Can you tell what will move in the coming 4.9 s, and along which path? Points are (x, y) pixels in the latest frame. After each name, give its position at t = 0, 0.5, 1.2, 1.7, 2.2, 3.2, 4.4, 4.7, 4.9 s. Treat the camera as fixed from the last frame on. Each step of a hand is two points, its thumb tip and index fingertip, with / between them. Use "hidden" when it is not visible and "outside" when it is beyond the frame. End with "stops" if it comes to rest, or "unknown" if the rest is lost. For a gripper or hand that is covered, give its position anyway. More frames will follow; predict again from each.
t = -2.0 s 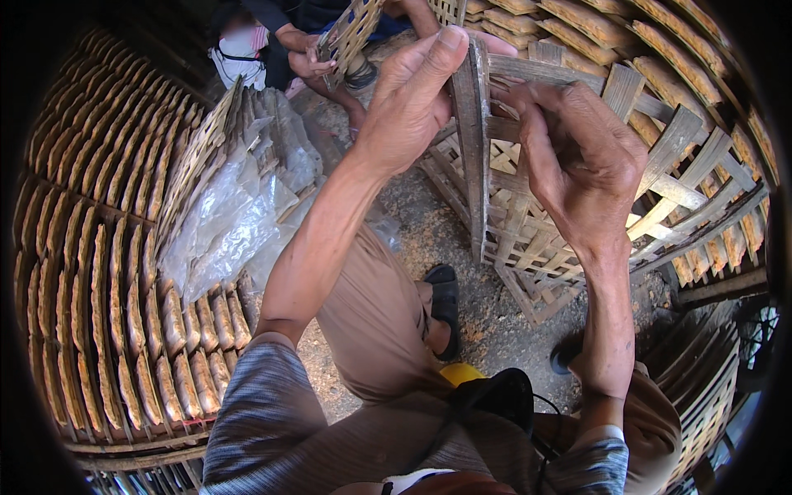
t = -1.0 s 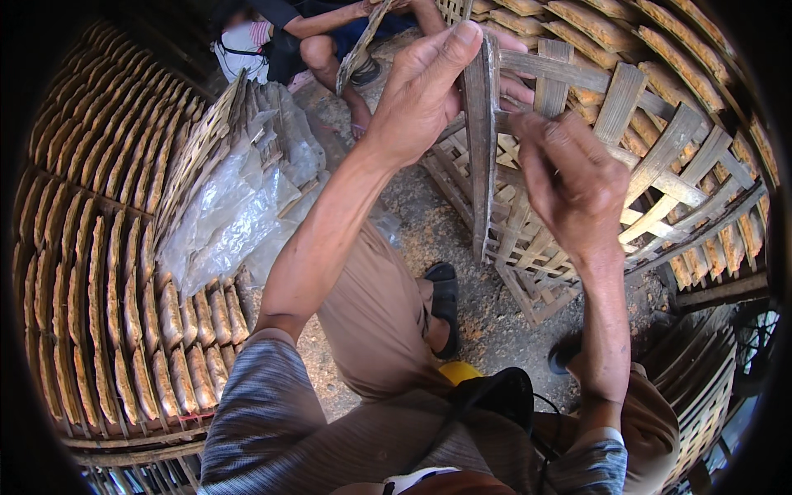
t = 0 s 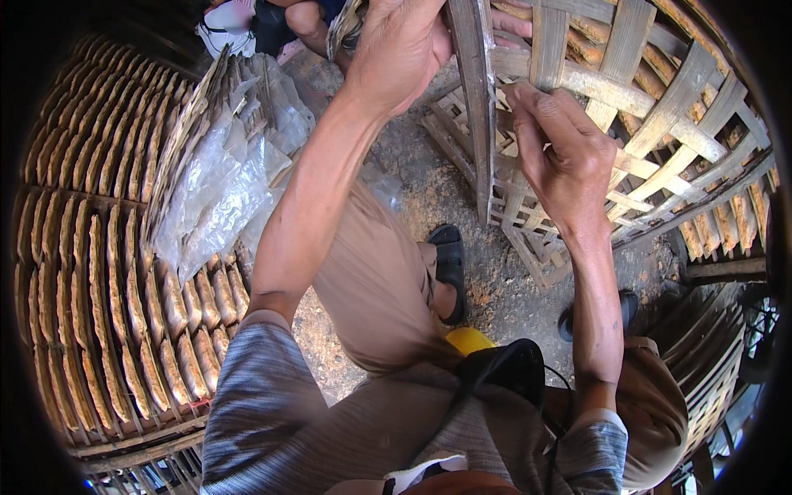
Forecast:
woven bamboo tray: (606, 118) (594, 113) (582, 142) (579, 147) (581, 147) (584, 138) (585, 135) (582, 131) (577, 129)
small thin scraper blade: (502, 85) (498, 109) (497, 144) (499, 146) (497, 162) (509, 172) (513, 105) (505, 110) (495, 127)
left hand: outside outside outside outside outside (499, 28)/(519, 51) outside outside outside
right hand: (520, 116)/(516, 102) (511, 129)/(511, 123) (507, 156)/(508, 156) (507, 163)/(506, 157) (512, 167)/(508, 159) (518, 175)/(523, 172) (529, 121)/(523, 114) (522, 126)/(516, 119) (515, 137)/(507, 126)

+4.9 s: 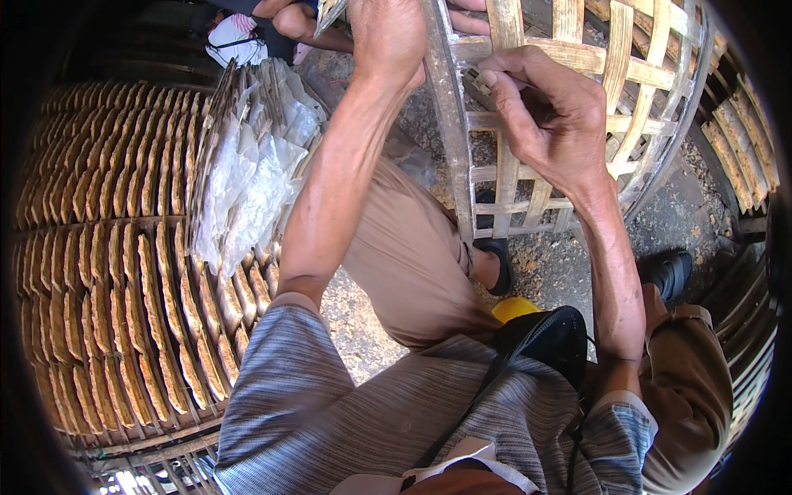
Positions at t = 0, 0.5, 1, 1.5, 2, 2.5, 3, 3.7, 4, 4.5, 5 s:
woven bamboo tray: (572, 56) (558, 47) (552, 41) (533, 35) (523, 43) (505, 55) (508, 56) (503, 55) (504, 54) (498, 54) (488, 51)
small thin scraper blade: (474, 72) (464, 89) (470, 83) (460, 107) (458, 129) (459, 156) (454, 144) (456, 163) (464, 161) (467, 176) (480, 168)
right hand: (499, 77)/(486, 67) (492, 94)/(482, 84) (498, 95)/(488, 84) (487, 113)/(478, 106) (486, 135)/(477, 126) (483, 165)/(473, 158) (479, 157)/(467, 150) (487, 173)/(473, 161) (494, 177)/(481, 167) (494, 180)/(481, 171) (502, 171)/(492, 165)

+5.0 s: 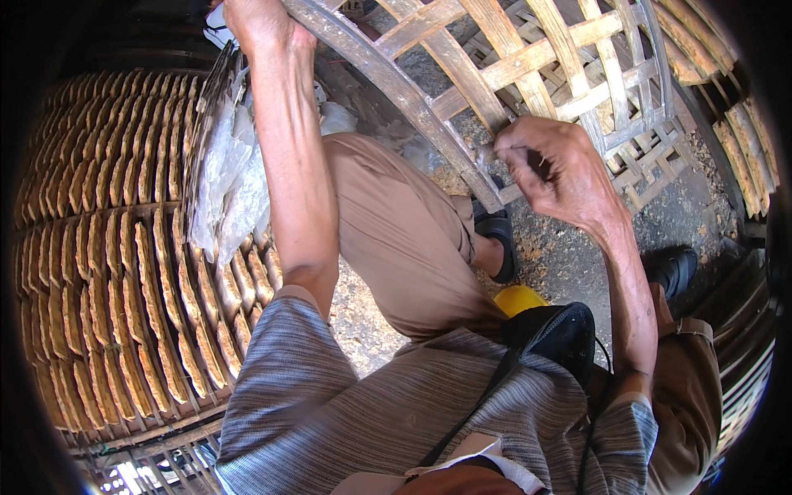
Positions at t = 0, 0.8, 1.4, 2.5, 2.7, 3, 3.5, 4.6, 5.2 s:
woven bamboo tray: (501, 31) (495, 37) (484, 35) (499, 9) outside outside outside (487, 10) outside
small thin scraper blade: (490, 152) (489, 177) (481, 177) (453, 113) (451, 109) (453, 123) (473, 45) (615, 21) hidden
right hand: (513, 156)/(503, 150) (508, 165)/(498, 164) (503, 182)/(491, 172) (473, 120)/(470, 111) (470, 116)/(469, 109) (471, 125)/(467, 119) (459, 40)/(455, 37) (608, 9)/outside unknown

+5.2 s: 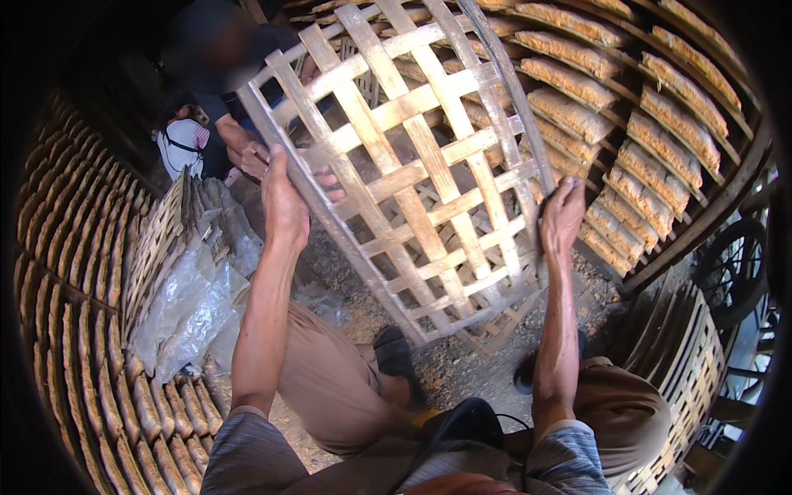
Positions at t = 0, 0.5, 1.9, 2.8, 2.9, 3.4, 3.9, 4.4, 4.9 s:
woven bamboo tray: (415, 155) (541, 179) (552, 213) (544, 218) (543, 218) (537, 212) (538, 201) (534, 204) (535, 191)
small thin scraper blade: hidden hidden (556, 101) (532, 111) (526, 113) (507, 126) (479, 144) (471, 149) (469, 146)
left hand: (282, 147)/(312, 154) (426, 166)/(408, 113) (445, 164)/(458, 182) (444, 165)/(456, 180) (443, 165)/(455, 180) (437, 161)/(449, 179) (433, 155)/(449, 167) (433, 156)/(448, 168) (427, 149)/(443, 165)
right hand: (574, 178)/(564, 186) (546, 53)/(557, 53) (558, 117)/(564, 105) (534, 131)/(540, 117) (525, 135)/(533, 124) (507, 147)/(518, 139) (479, 166)/(493, 150) (479, 168)/(488, 157) (466, 172)/(481, 162)

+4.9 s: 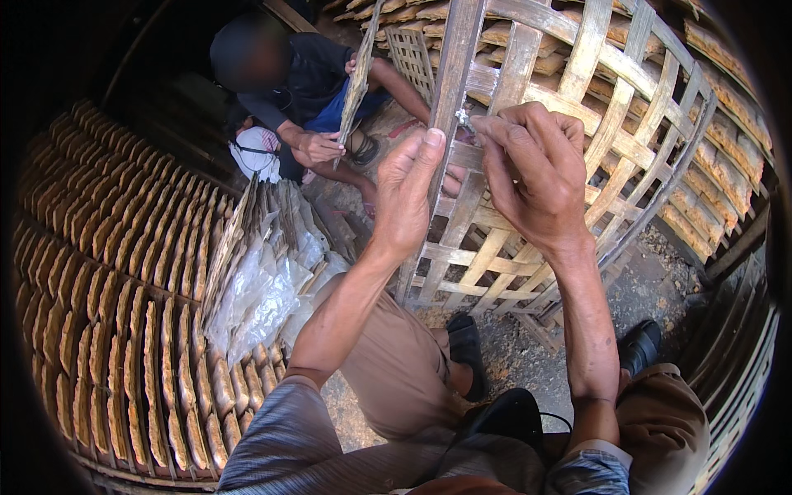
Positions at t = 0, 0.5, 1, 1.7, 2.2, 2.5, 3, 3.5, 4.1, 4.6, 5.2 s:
woven bamboo tray: (569, 161) (560, 159) (552, 151) (544, 148) (549, 156) (529, 137) (511, 145) (504, 137) (496, 134) (491, 137) (476, 163)
small thin scraper blade: (471, 121) (464, 132) (446, 167) (464, 141) (471, 143) (460, 155) (425, 183) (424, 192) (421, 198) (430, 210) (419, 238)
left hand: (430, 132)/(461, 145) (428, 131)/(459, 146) (420, 124)/(455, 135) (418, 127)/(445, 142) (436, 132)/(452, 144) (414, 120)/(438, 134) (392, 120)/(424, 131) (384, 116)/(416, 126) (380, 116)/(411, 125) (375, 113)/(406, 118) (353, 114)/(379, 110)
right hand: (477, 150)/(488, 137) (471, 159)/(479, 142) (459, 179)/(469, 174) (476, 161)/(476, 151) (491, 151)/(495, 150) (481, 167)/(475, 160) (449, 198)/(443, 188) (448, 207)/(446, 206) (449, 214)/(445, 213) (441, 228)/(443, 226) (440, 256)/(443, 255)

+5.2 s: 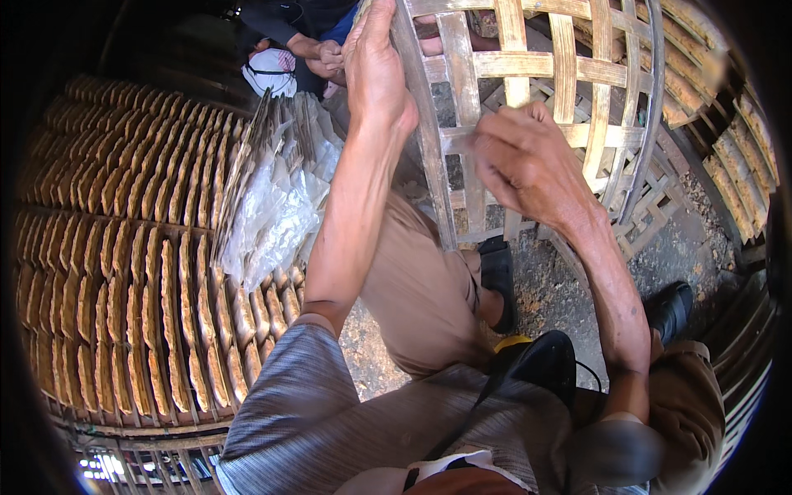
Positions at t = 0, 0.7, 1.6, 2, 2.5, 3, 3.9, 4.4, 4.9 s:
woven bamboo tray: (532, 62) (518, 63) (492, 85) (487, 78) (487, 79) (481, 71) (487, 60) (507, 46) (520, 28)
small thin scraper blade: (460, 144) (453, 183) (457, 195) (462, 207) (456, 195) (477, 206) (473, 148) (467, 172) (547, 105)
left hand: outside outside (317, 7)/outside (310, 9)/outside (310, 10)/outside (303, 17)/(325, 5) (319, 12)/outside (359, 8)/(388, 8) (367, 6)/(401, 4)
right hand: (485, 166)/(489, 165) (481, 195)/(480, 191) (482, 212)/(474, 204) (496, 215)/(489, 213) (486, 203)/(470, 194) (507, 210)/(496, 209) (498, 169)/(485, 152) (495, 172)/(490, 168) (575, 107)/(563, 118)

